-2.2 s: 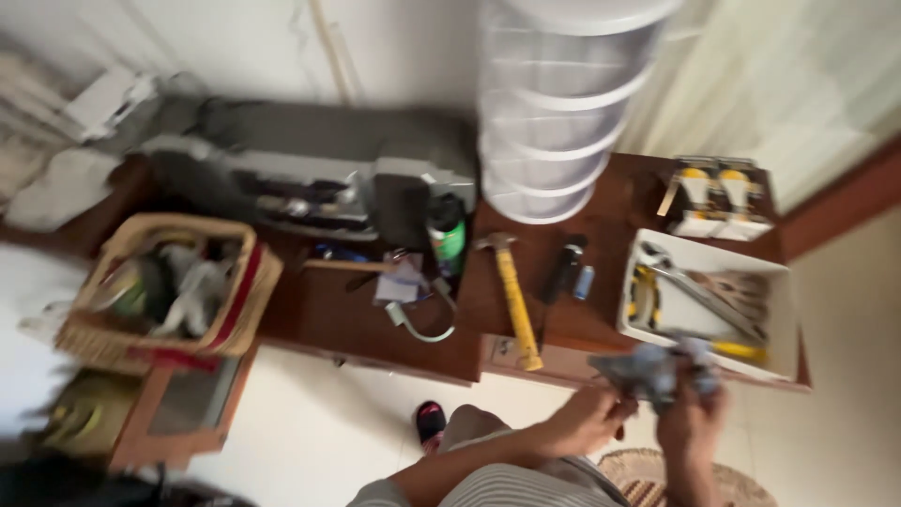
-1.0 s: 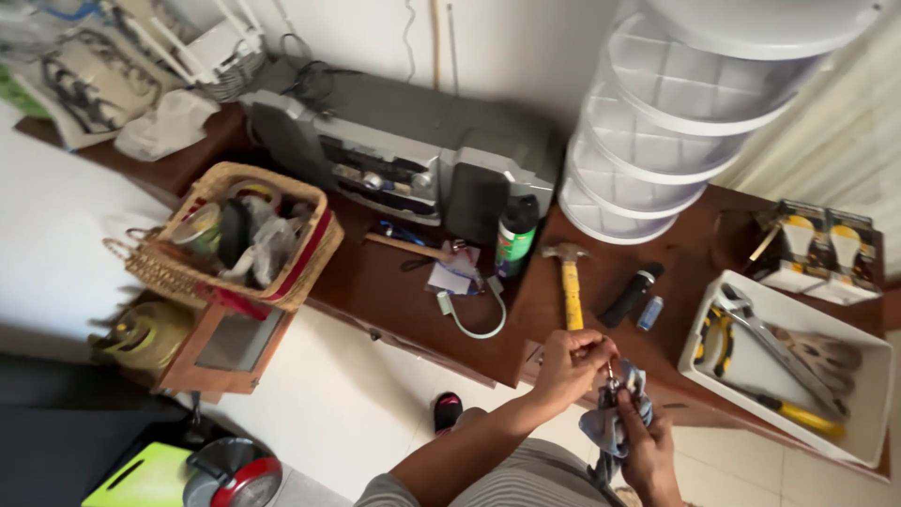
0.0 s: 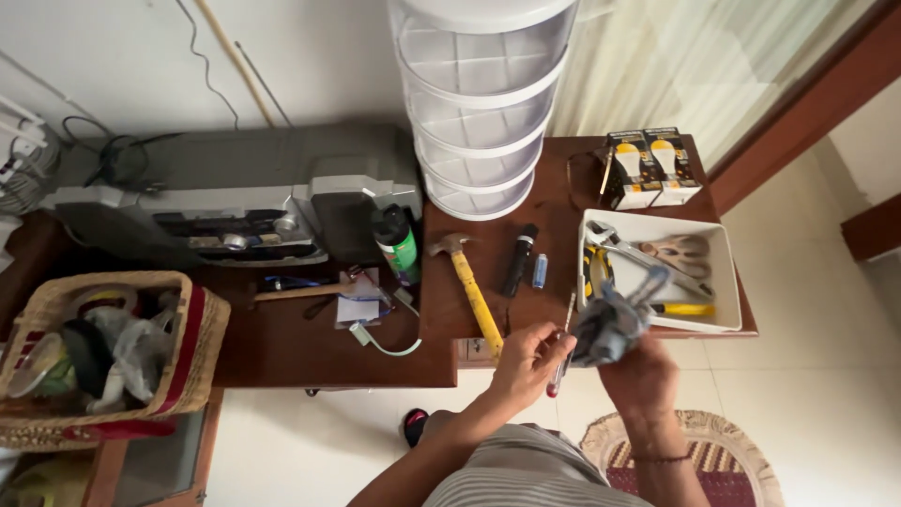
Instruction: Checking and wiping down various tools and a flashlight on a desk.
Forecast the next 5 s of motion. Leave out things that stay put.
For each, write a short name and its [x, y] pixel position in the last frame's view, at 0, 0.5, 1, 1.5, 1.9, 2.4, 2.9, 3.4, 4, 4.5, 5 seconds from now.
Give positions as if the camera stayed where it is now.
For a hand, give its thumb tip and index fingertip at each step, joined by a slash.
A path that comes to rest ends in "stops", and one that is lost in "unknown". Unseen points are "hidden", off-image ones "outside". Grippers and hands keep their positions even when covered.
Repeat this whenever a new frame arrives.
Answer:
blue-grey cloth rag: [614, 324] [605, 313] [636, 317] [661, 328] [595, 404] [646, 343] [755, 294] [761, 301] [604, 325] [488, 337] [546, 346]
clear-handled screwdriver with silver shaft: [563, 352] [572, 359] [581, 326] [587, 338] [584, 345] [588, 349] hidden hidden hidden [638, 289] [638, 289]
left hand: [571, 339]/[565, 345] [579, 345]/[567, 359] [578, 339]/[576, 357] [584, 350]/[577, 365] [592, 344]/[586, 348] [579, 360]/[577, 349] [520, 356]/[518, 372] [510, 356]/[504, 371] [462, 355]/[452, 367] [410, 359]/[405, 360] [401, 306]/[396, 293]
right hand: [628, 324]/[610, 308] [594, 327]/[594, 320] [640, 328]/[637, 310] [660, 327]/[664, 323] [598, 370]/[596, 355] [642, 326]/[636, 322] [686, 283]/[680, 286] [692, 288]/[685, 281] [605, 305]/[612, 290] [497, 304]/[498, 309] [571, 317]/[548, 316]

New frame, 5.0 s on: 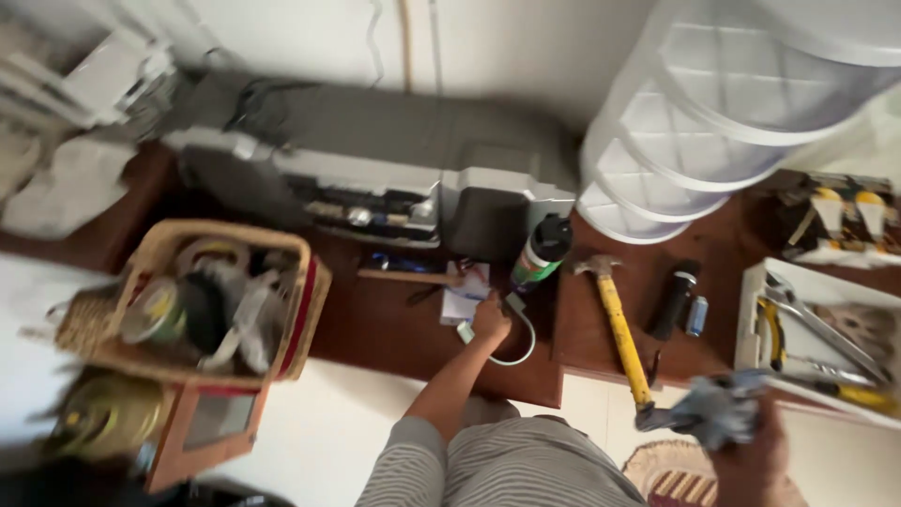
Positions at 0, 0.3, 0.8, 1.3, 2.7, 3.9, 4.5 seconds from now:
blue-grey cloth rag: [715, 411] [775, 455] [740, 427] [676, 409] outside [774, 496] outside
tester screwdriver with red shaft: hidden hidden hidden [604, 400] hidden [798, 440] [793, 445]
left hand: [505, 310]/[501, 294] [516, 305]/[507, 299] [507, 311]/[506, 307] [597, 415]/[595, 399] outside [809, 470]/[808, 470] [806, 466]/[812, 478]
right hand: [757, 388]/[721, 377] [829, 452]/[791, 435] [791, 427]/[777, 417] [720, 387]/[683, 375] [813, 489]/[807, 483] [767, 485]/[768, 468] [806, 483]/[773, 490]

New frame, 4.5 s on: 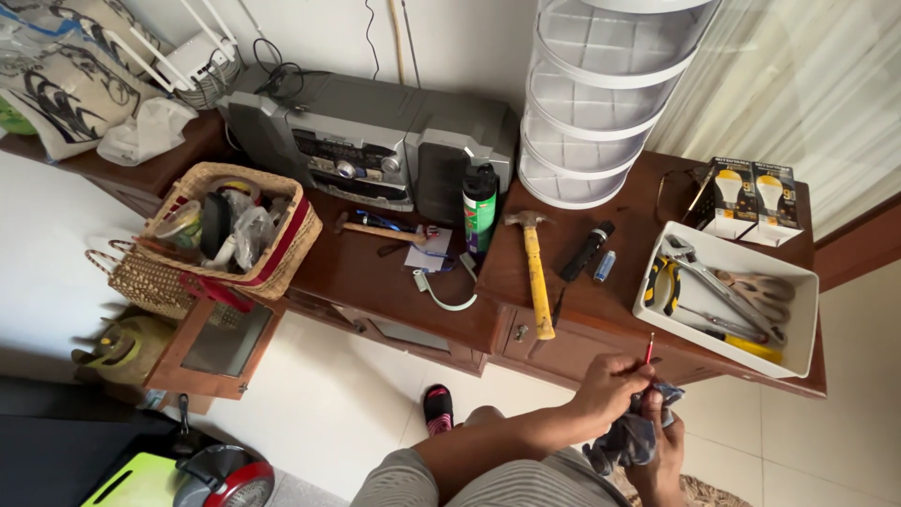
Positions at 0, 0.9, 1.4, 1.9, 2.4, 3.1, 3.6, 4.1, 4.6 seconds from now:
blue-grey cloth rag: [633, 434] [629, 433] [609, 437] [612, 429] [603, 428] [631, 425] [758, 373] [765, 369] [699, 368]
tester screwdriver with red shaft: [648, 358] [623, 353] [620, 348] [606, 342] [624, 354] [614, 353] [705, 307] [696, 305] [696, 305]
left hand: [651, 371]/[654, 380] [631, 364]/[635, 377] [627, 354]/[633, 369] [606, 338]/[615, 356] [623, 357]/[623, 374] [605, 367]/[603, 366] [560, 372]/[556, 357] [518, 362]/[519, 353] [463, 307]/[461, 297]
right hand: [657, 395]/[634, 404] [641, 399]/[622, 400] [630, 401]/[619, 384] [637, 406]/[623, 394] [604, 404]/[612, 393] [626, 392]/[633, 374] [750, 319]/[751, 323] [757, 316]/[754, 311] [725, 338]/[724, 319]

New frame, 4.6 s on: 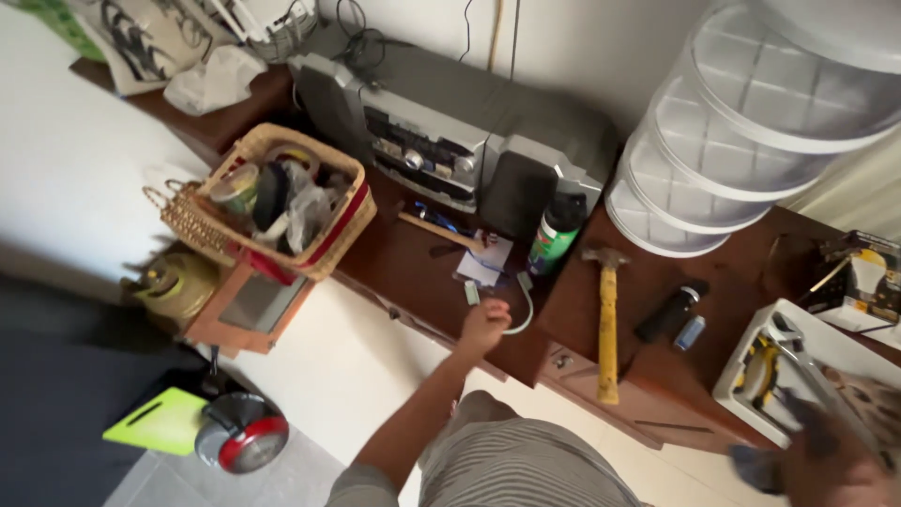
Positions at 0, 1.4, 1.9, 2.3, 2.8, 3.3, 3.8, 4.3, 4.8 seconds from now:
blue-grey cloth rag: [771, 453] [562, 365] [621, 319] [639, 276] stops
black flashlight with silver ring: [434, 217] [441, 182] [467, 150] [484, 138] [480, 168] [517, 206] [540, 215] [540, 249] [543, 232]
white card holder with blue lanyard: [484, 261] [484, 261] [479, 238] [476, 240] [472, 226] [486, 231] [518, 269] [497, 271] [507, 280]
left hand: [511, 318]/[510, 305] [459, 217]/[467, 211] [479, 216]/[492, 189] [500, 207]/[515, 187] [501, 250]/[521, 233] [499, 216]/[500, 194] [538, 263]/[543, 246] [513, 208]/[511, 220] [565, 281]/[574, 283]
right hand: [816, 433]/[821, 412] [573, 337]/[590, 327] [650, 295]/[660, 295] [613, 268]/[652, 259] [513, 254]/[523, 255] [558, 294]/[550, 289] [570, 304]/[559, 292] [587, 321]/[580, 313] [564, 324]/[556, 310]

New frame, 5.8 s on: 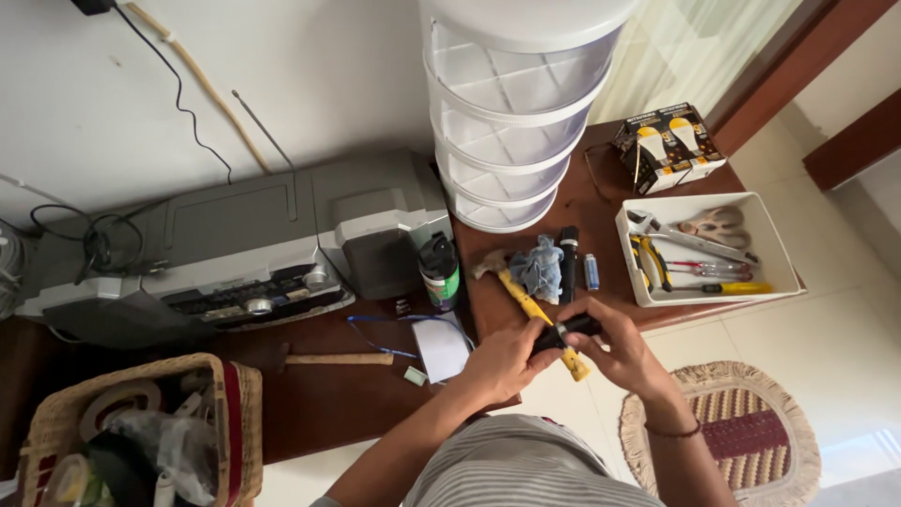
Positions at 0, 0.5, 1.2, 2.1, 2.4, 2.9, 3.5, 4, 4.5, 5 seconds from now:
black flashlight with silver ring: [558, 334] [576, 333] [594, 338] [598, 336] [599, 339] [608, 337] [590, 356] [603, 330] stops
left hand: [560, 355]/[544, 329] [576, 354]/[561, 318] [592, 359]/[577, 316] [596, 356]/[581, 321] [596, 357]/[584, 323] [594, 351]/[591, 319] [613, 361]/[605, 362] [612, 350]/[597, 333] [608, 347]/[577, 322] [604, 349]/[576, 322]
right hand: [567, 336]/[565, 321] [590, 345]/[584, 317] [601, 338]/[596, 323] [612, 336]/[602, 322] [605, 336]/[600, 333] [610, 307]/[603, 320] [611, 316]/[614, 332] [610, 333]/[607, 325] stops

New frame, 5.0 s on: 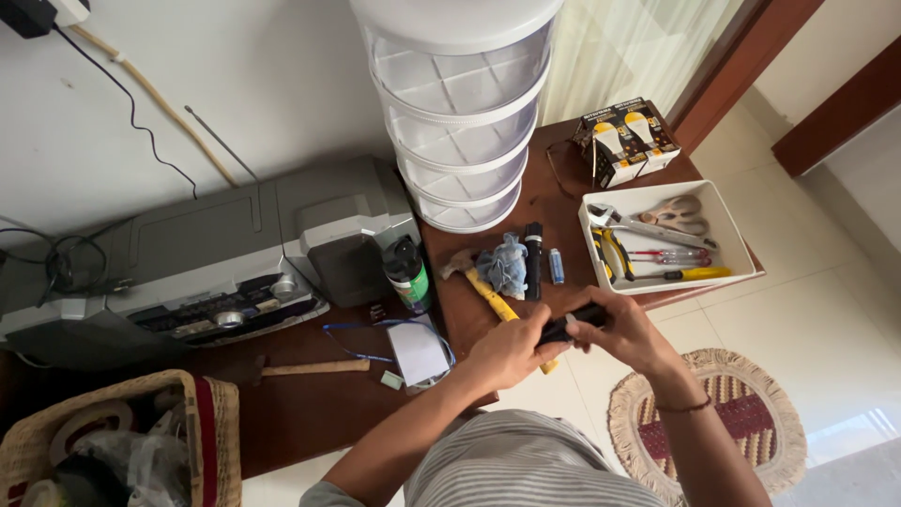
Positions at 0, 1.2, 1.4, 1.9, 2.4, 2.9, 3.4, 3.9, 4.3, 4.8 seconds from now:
left hand: [565, 346]/[540, 320] [574, 348]/[549, 320] [570, 347]/[546, 308] [573, 349]/[553, 315] [575, 352]/[558, 331] [572, 350]/[553, 327] stops
right hand: [569, 329]/[570, 319] [577, 337]/[575, 315] [586, 326]/[578, 311] [577, 326]/[571, 309] [583, 350]/[580, 323] [581, 343]/[576, 314] [578, 339]/[573, 314] [583, 326]/[578, 310] stops

